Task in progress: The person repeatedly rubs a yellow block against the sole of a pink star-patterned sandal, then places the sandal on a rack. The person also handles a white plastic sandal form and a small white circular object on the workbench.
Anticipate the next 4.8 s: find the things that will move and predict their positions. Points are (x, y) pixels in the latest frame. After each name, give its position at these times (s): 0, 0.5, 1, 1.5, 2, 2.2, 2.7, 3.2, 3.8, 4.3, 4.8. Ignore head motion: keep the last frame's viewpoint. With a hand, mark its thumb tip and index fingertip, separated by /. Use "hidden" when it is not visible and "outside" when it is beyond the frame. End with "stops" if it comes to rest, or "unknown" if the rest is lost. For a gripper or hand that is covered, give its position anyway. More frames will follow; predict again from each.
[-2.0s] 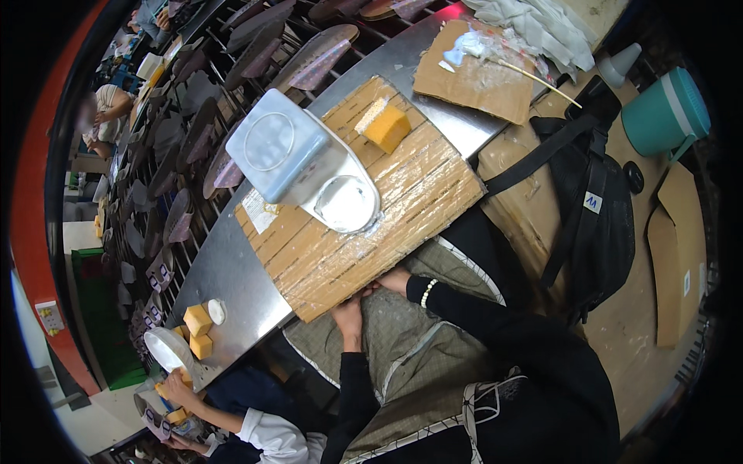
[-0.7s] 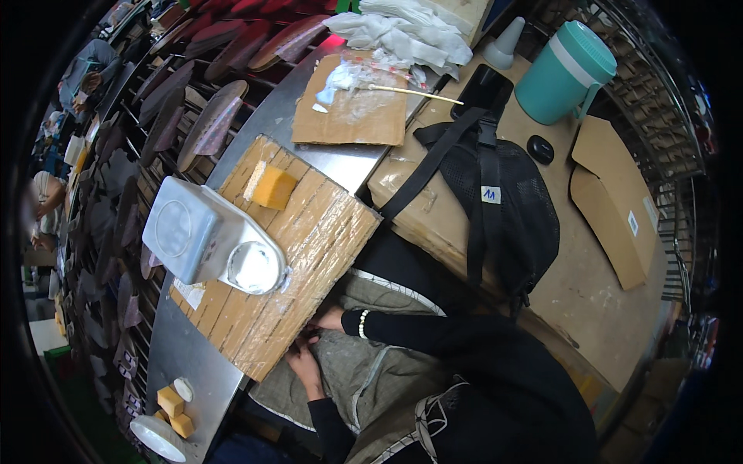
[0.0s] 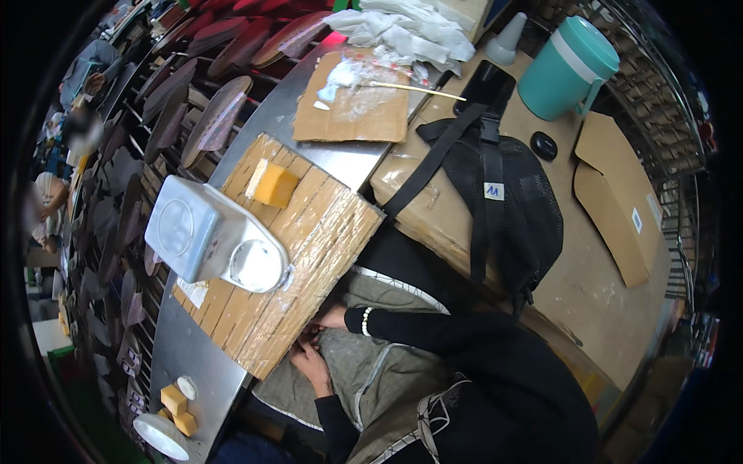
left hand: (299, 334)/(304, 329) (261, 354)/(270, 364) (221, 269)/(220, 258) (196, 288)/(199, 298) (231, 272)/(224, 272) (232, 271)/(225, 272) (236, 296)/(228, 291) (220, 317)/(215, 325) (234, 269)/(228, 267) (241, 282)/(238, 281) (244, 294)/(244, 291)
right hand: (299, 318)/(298, 318) (312, 317)/(308, 318) (303, 313)/(300, 308) (304, 315)/(301, 310) (306, 315)/(302, 310) (307, 315)/(302, 313) (307, 317)/(303, 314) (303, 315)/(301, 312) (305, 316)/(303, 314) (304, 315)/(303, 315) (319, 361)/(316, 351)

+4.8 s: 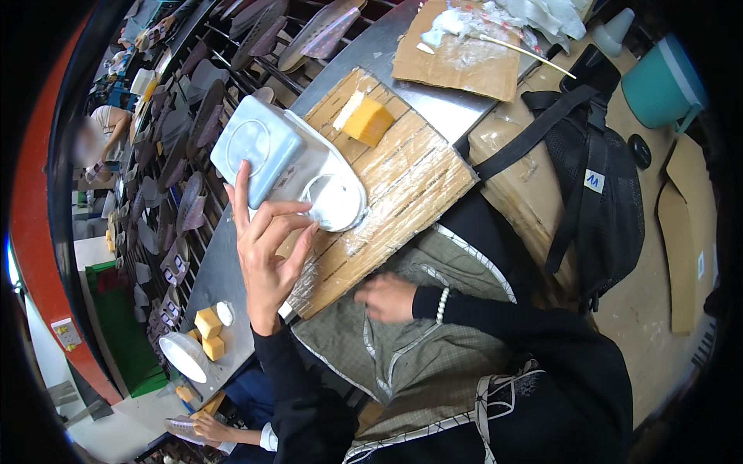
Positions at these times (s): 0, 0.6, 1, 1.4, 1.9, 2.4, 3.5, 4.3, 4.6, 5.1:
whitish film of dried glue: (316, 211) (319, 211) (317, 199) (325, 196) (341, 208) (352, 226) (335, 186) (328, 189) (328, 189) (330, 196)
left hand: (309, 228)/(309, 225) (322, 226)/(314, 223) (275, 134)/(273, 114) (286, 122)/(273, 95) (284, 120)/(270, 98) (287, 124)/(273, 99) (296, 136)/(270, 105) (290, 130)/(268, 104) (290, 129)/(270, 104) (283, 121)/(271, 104)
right hand: (366, 312)/(365, 301) (333, 200)/(316, 193) (338, 196)/(322, 191) (346, 201)/(337, 197) (363, 200)/(352, 207) (375, 219)/(364, 224) (342, 185)/(346, 177) (363, 190)/(335, 191) (354, 184)/(326, 185) (356, 188)/(338, 192)

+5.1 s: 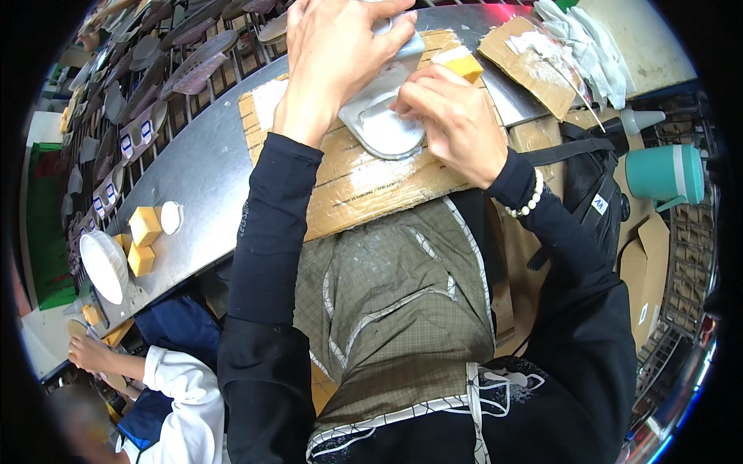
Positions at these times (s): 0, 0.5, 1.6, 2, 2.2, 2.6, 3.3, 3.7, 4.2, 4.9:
whitish film of dried glue: (395, 109) (402, 119) (396, 108) (397, 100) (400, 99) (438, 128) (444, 98) (411, 123) (425, 114) (412, 101)
left hand: (405, 18)/outside (408, 25)/(406, 4) (403, 27)/outside (406, 34)/(409, 3) (403, 27)/outside (401, 14)/outside (396, 13)/outside (395, 14)/outside (396, 15)/outside (392, 6)/outside
right hand: (421, 116)/(411, 107) (430, 134)/(415, 121) (431, 124)/(406, 107) (416, 85)/(410, 77) (417, 84)/(411, 76) (469, 119)/(454, 110) (437, 107)/(446, 91) (436, 138)/(423, 128) (434, 114)/(440, 111) (414, 96)/(427, 92)

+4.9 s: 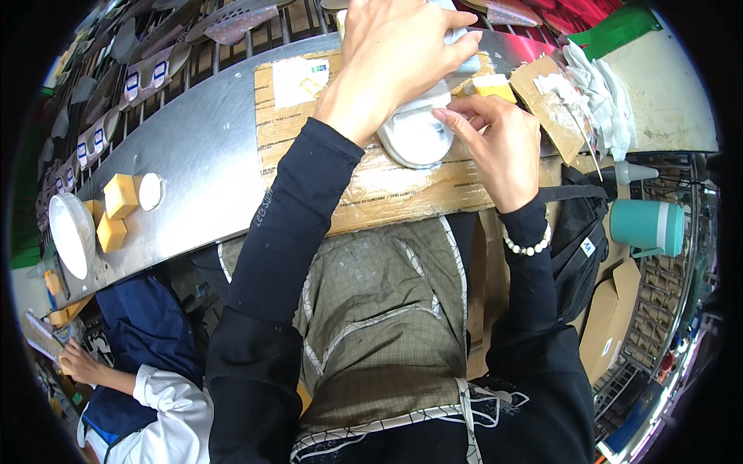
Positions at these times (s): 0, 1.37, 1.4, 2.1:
whitish film of dried glue: (442, 119) (458, 146) (458, 147) (464, 179)
left hand: (465, 24)/outside (456, 14)/(476, 5) (456, 14)/(476, 5) (475, 24)/(487, 9)
right hand: (447, 115)/(458, 113) (458, 133)/(467, 136) (458, 135)/(466, 137) (468, 165)/(466, 163)

